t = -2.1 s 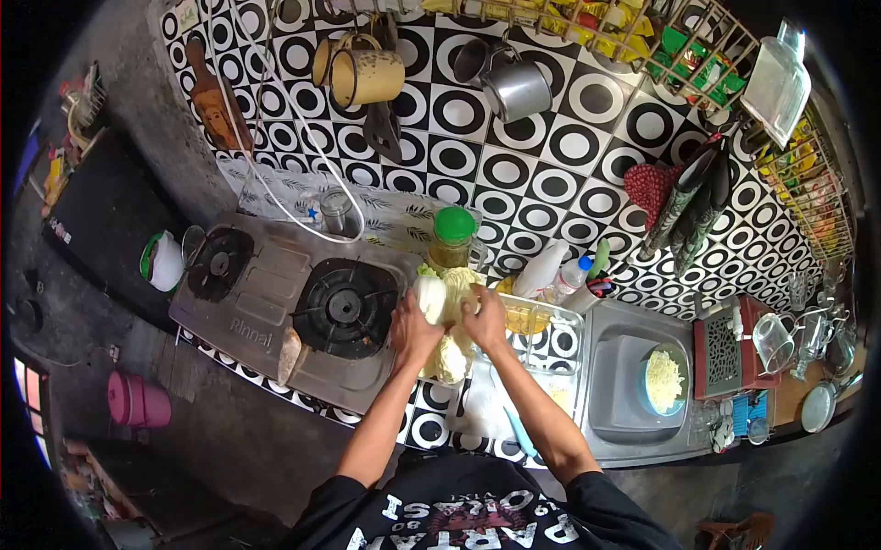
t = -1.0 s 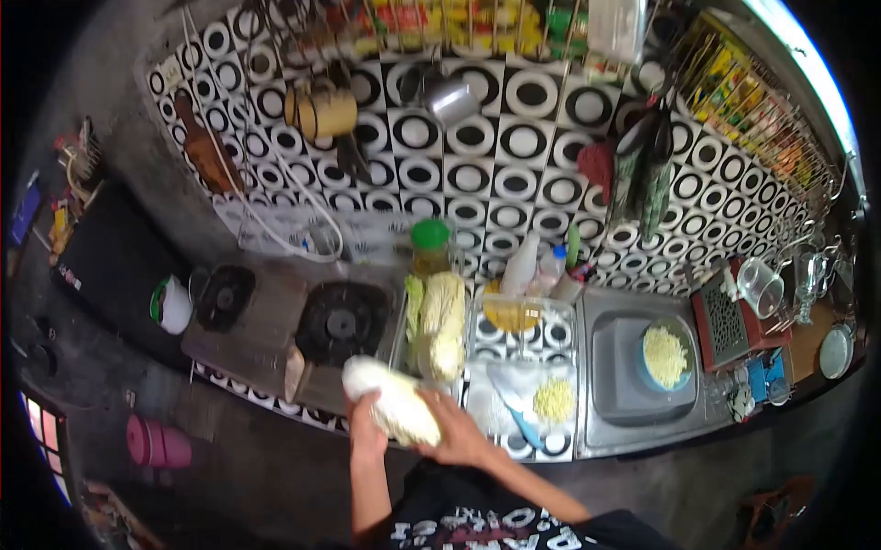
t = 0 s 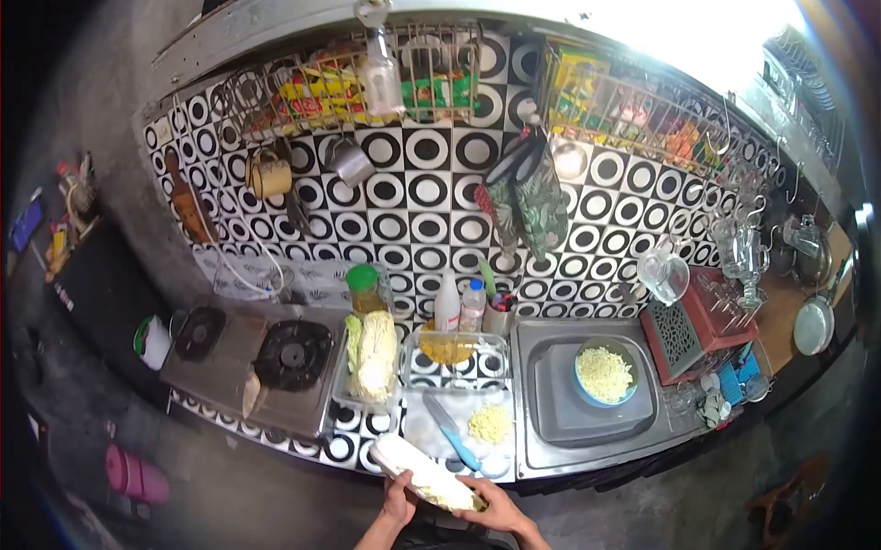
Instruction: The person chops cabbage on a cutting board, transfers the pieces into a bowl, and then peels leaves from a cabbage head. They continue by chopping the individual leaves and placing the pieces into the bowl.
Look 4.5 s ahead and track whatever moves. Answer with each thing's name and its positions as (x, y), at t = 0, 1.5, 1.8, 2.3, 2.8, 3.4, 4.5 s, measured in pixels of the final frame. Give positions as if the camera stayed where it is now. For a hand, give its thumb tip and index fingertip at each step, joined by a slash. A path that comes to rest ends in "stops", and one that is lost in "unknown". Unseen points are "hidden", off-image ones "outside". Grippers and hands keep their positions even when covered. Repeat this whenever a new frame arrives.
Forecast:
pale napa cabbage head with white stem: (423, 474) (454, 492) (454, 493) (459, 497) (452, 499) (463, 503) (383, 463)
left hand: (409, 472)/(414, 458) (471, 497)/(439, 476) (472, 499)/(439, 476) (467, 507)/(442, 479) (415, 496)/(434, 479) (436, 506)/(450, 483) (387, 479)/(371, 431)
right hand: (456, 514)/(459, 477) (487, 518)/(486, 491) (493, 512)/(486, 486) (519, 495)/(512, 483) (498, 512)/(497, 493) (503, 502)/(511, 482) (395, 492)/(401, 448)

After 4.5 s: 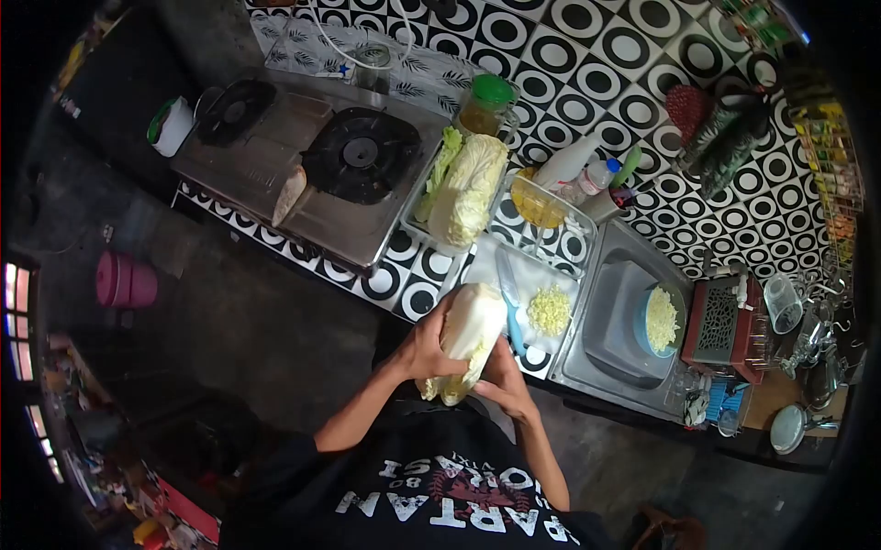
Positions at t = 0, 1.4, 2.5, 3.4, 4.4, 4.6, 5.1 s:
pale napa cabbage head with white stem: (465, 340) (334, 276) (350, 256) (452, 177) (442, 179) stops
green cabbage leaf with white rib: (440, 165) (434, 174) (428, 178) (564, 288) (482, 303) (479, 288) (503, 290)
left hand: (465, 364)/(460, 293) (302, 265)/(318, 245) (327, 244)/(337, 223) (472, 173)/(446, 126) (486, 283)/(488, 292) (475, 266)/(481, 287) (492, 272)/(497, 279)
right hand: (475, 387)/(487, 324) (449, 144)/(452, 144) (432, 184)/(437, 175) (587, 297)/(610, 300) (551, 300)/(566, 297) (514, 298)/(513, 308) (508, 303)/(502, 298)

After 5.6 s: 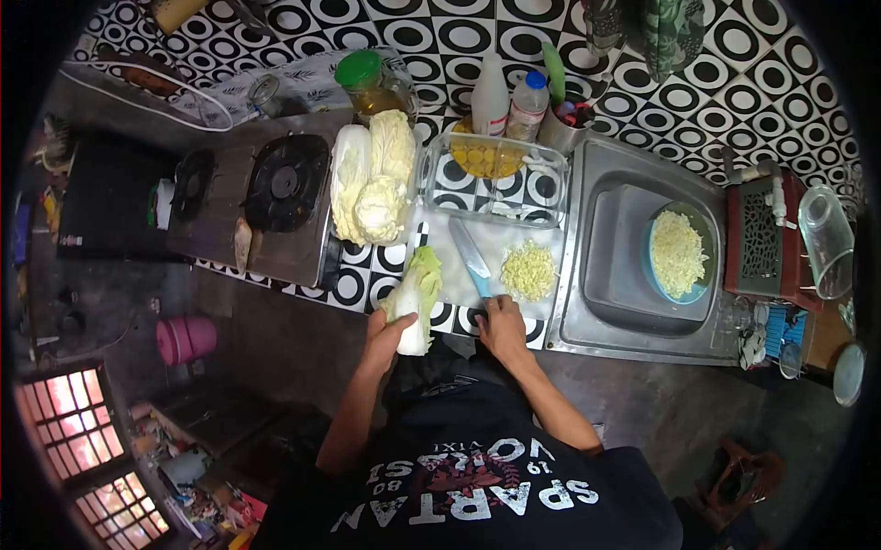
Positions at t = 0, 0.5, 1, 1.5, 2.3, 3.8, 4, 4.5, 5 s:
green cabbage leaf with white rib: (414, 300) (388, 318) (466, 258) (457, 260) (383, 252) (449, 254) stops
kitchen knife with blue handle: (475, 265) (473, 288) (510, 310) (463, 306) (492, 300) (463, 284) (460, 274) (464, 282) (459, 288)
left hand: (415, 315)/(412, 298) (399, 329)/(387, 307) (443, 290)/(442, 262) (423, 288)/(409, 267) (379, 244)/(379, 231) (463, 312)/(462, 299) stops
right hand: (483, 317)/(489, 303) (479, 329)/(489, 310) (508, 341)/(516, 337) (487, 339)/(495, 332) (515, 337)/(522, 333) (471, 327)/(479, 330) (468, 312)/(477, 316) (473, 318)/(483, 318) (472, 327)/(480, 329)

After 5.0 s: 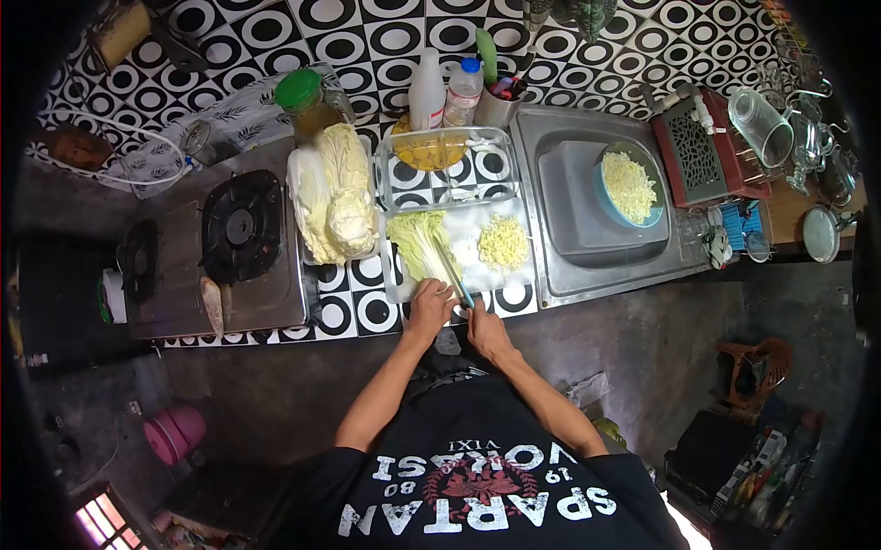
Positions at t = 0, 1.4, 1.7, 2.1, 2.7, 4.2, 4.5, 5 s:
green cabbage leaf with white rib: (424, 249) (424, 249) (429, 253) (421, 245) (412, 243) (412, 271) (414, 267) (416, 264)
kitchen knife with blue handle: (454, 272) (452, 272) (451, 269) (455, 263) (476, 282) (434, 278) stops
left hand: (457, 302)/(452, 290) (456, 305)/(453, 290) (457, 304)/(453, 289) (421, 283)/(417, 270) (396, 248)/(399, 228) (406, 305)/(400, 302) (409, 303)/(403, 303) (412, 302)/(407, 301)
right hand: (469, 311)/(477, 311) (469, 313)/(477, 312) (469, 305)/(475, 303) (474, 300)/(481, 299) (496, 316)/(502, 320) (460, 302)/(472, 301) stops

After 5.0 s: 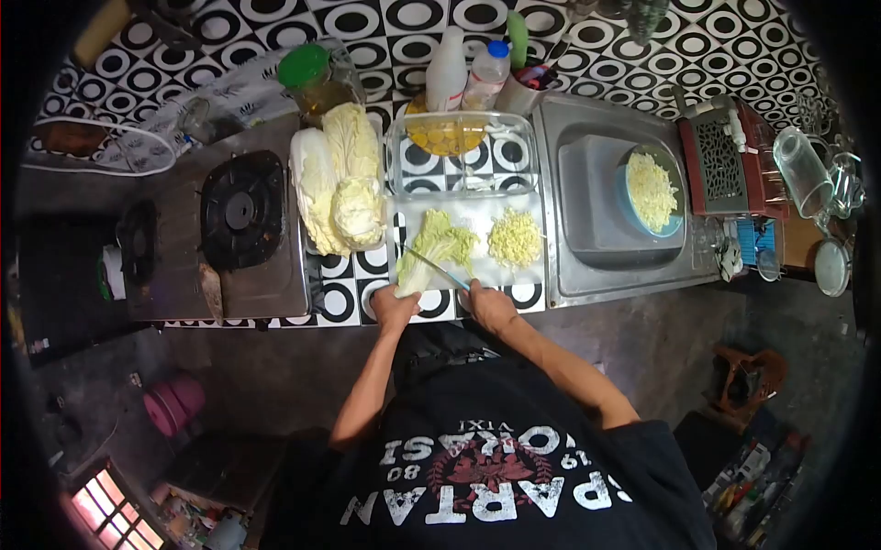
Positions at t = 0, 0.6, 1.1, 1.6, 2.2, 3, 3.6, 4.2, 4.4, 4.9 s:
green cabbage leaf with white rib: (424, 254) (425, 264) (409, 285) (448, 252) (445, 252) (442, 254) (447, 257) (451, 273) (443, 260) (432, 164)
kitchen knife with blue handle: (439, 271) (449, 277) (474, 257) (495, 265) (467, 258) (456, 257) (458, 255) (460, 253) (464, 253) (491, 257)
left hand: (418, 294)/(412, 292) (416, 296)/(407, 294) (410, 302)/(400, 282) (450, 247)/(445, 218) (445, 247)/(439, 225) (447, 247)/(437, 225) (448, 243)/(436, 223) (455, 281)/(444, 272) (444, 261)/(428, 253) (416, 168)/(414, 168)
right hand: (465, 293)/(476, 292) (475, 301)/(482, 299) (489, 293)/(494, 295) (507, 305)/(507, 309) (479, 310)/(486, 280) (466, 301)/(472, 293) (468, 299)/(472, 290) (468, 302)/(474, 290) (460, 304)/(474, 291) (498, 296)/(503, 293)

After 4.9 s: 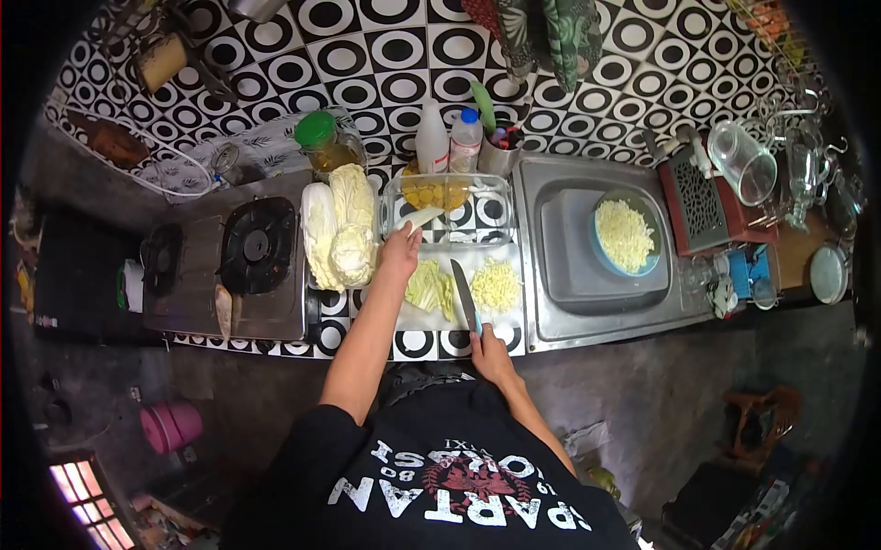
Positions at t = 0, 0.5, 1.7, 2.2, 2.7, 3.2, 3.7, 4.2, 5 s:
kitchen knife with blue handle: (467, 298) (451, 293) (443, 290) stops
left hand: (406, 222)/(405, 223) (421, 237)/(412, 242) (413, 222)/(414, 229) (413, 232)/(416, 236) (418, 237)/(423, 242) (414, 233)/(417, 238) (429, 236)/(427, 227) (413, 226)/(415, 231) (420, 226)/(423, 228)
right hand: (474, 335)/(480, 334) (467, 320)/(475, 318) (416, 218)/(419, 231) (414, 214)/(426, 219) (422, 225)/(432, 226) (408, 212)/(427, 218) (425, 207)/(436, 214) (417, 214)/(430, 224) (419, 215)/(429, 221)

